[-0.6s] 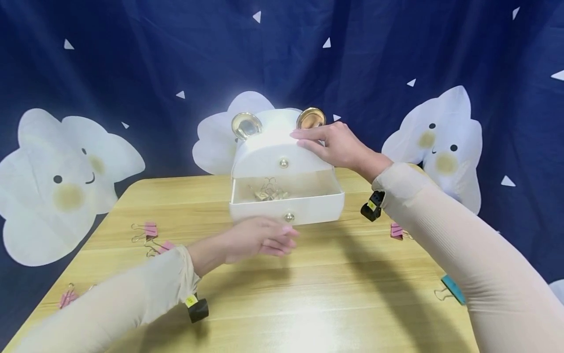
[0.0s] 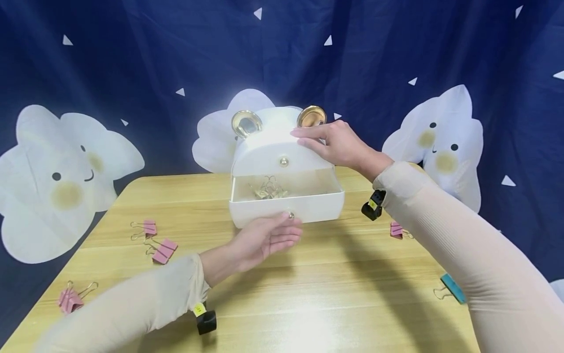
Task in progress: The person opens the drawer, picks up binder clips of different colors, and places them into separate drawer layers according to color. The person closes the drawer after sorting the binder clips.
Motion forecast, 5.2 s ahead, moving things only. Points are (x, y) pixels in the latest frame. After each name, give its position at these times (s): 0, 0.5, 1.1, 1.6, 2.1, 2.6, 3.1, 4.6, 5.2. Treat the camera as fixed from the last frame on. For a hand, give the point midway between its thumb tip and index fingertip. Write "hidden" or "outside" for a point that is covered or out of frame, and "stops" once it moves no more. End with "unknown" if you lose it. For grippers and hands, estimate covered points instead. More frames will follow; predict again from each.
white rectangular middle drawer: (288, 202) (287, 197) (286, 189) stops
white curved bottom drawer: hidden hidden (296, 208) (296, 208) (296, 208) (296, 208) (286, 208) (287, 216) (289, 224)
left hand: (293, 219) (291, 210) (290, 197) (288, 190) (284, 200) (285, 215) (289, 212) (293, 232) (296, 246)

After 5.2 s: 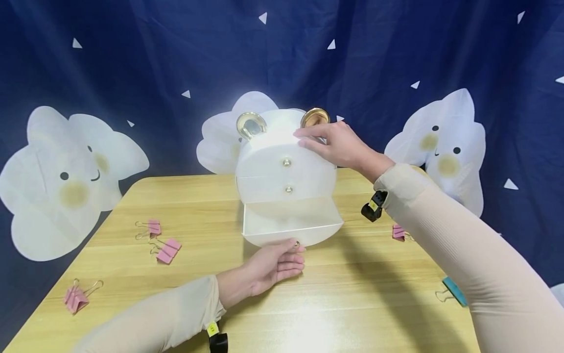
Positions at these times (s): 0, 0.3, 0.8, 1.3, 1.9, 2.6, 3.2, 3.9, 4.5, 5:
pink binder clip: (167, 251) (167, 251) (167, 251) (167, 251) (167, 251) (153, 247) (168, 243) (216, 215) (258, 210) (268, 221)
left hand: (298, 247) (297, 251) (275, 263) (227, 256) (181, 244) (148, 250) (166, 247) (215, 216) (257, 215) (268, 226)

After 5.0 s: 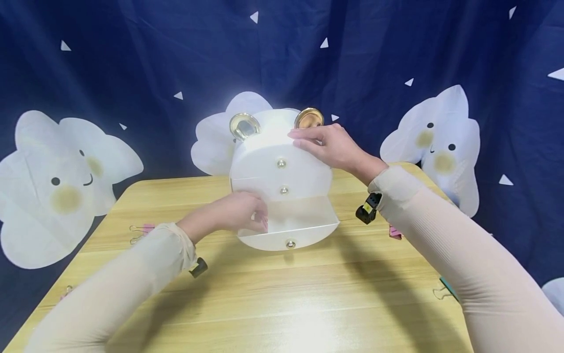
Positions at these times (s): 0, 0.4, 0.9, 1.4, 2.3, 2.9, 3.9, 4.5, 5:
pink binder clip: (262, 223) (268, 224) (285, 224) stops
pink binder clip: (147, 228) (147, 228) (147, 228) (147, 228) (147, 228) (151, 232) (181, 204) (220, 200) (247, 209)
left hand: (263, 228) (271, 228) (241, 216) (184, 209) (151, 224) (150, 235) (180, 205) (221, 202) (247, 213)

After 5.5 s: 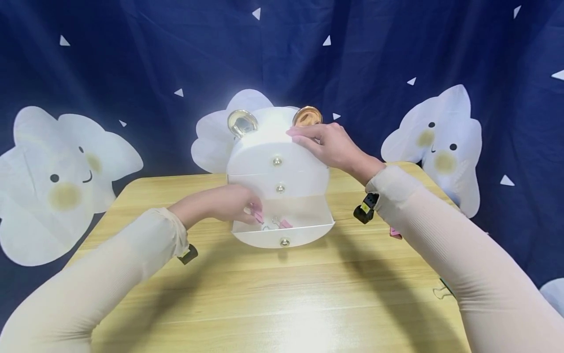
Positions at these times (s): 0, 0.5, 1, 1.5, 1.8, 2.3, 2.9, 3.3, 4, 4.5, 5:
pink binder clip: (256, 216) (265, 221) stops
pink binder clip: (74, 304) (74, 304) (74, 304) (74, 304) (74, 304) (74, 304) (74, 304) (77, 291) (85, 286) (111, 252) (155, 228)
left hand: (256, 220) (262, 220) (237, 211) (183, 212) (145, 225) (103, 257) (92, 285) (87, 296) (88, 287) (115, 255) (157, 230)

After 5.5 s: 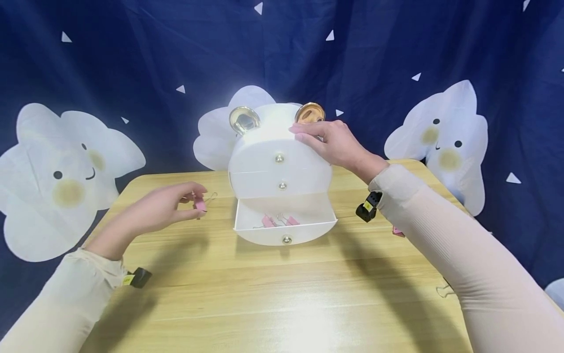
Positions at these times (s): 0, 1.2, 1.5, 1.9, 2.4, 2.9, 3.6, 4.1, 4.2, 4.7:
pink binder clip: (201, 206) (257, 215) (257, 217) (261, 221) stops
left hand: (202, 205) (259, 216) (259, 220) (261, 220) (269, 190) (271, 146) (277, 138) stops

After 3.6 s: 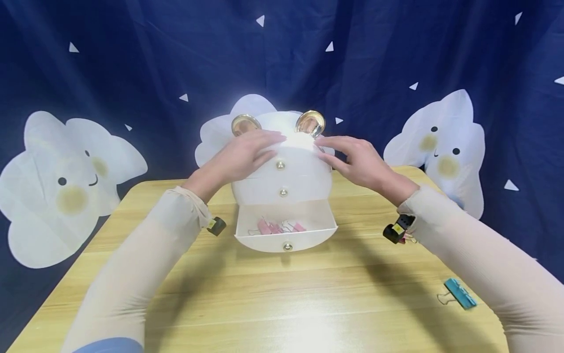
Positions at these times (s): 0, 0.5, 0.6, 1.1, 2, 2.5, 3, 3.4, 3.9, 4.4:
pink binder clip: (401, 239) (401, 239) (401, 239) (401, 239) (399, 235) (398, 236) (392, 235) (375, 220) (348, 205) (322, 205)
right hand: (317, 151) (344, 168) (348, 173) (371, 202) (398, 240) (400, 240) (391, 239) (375, 223) (349, 208) (321, 207)

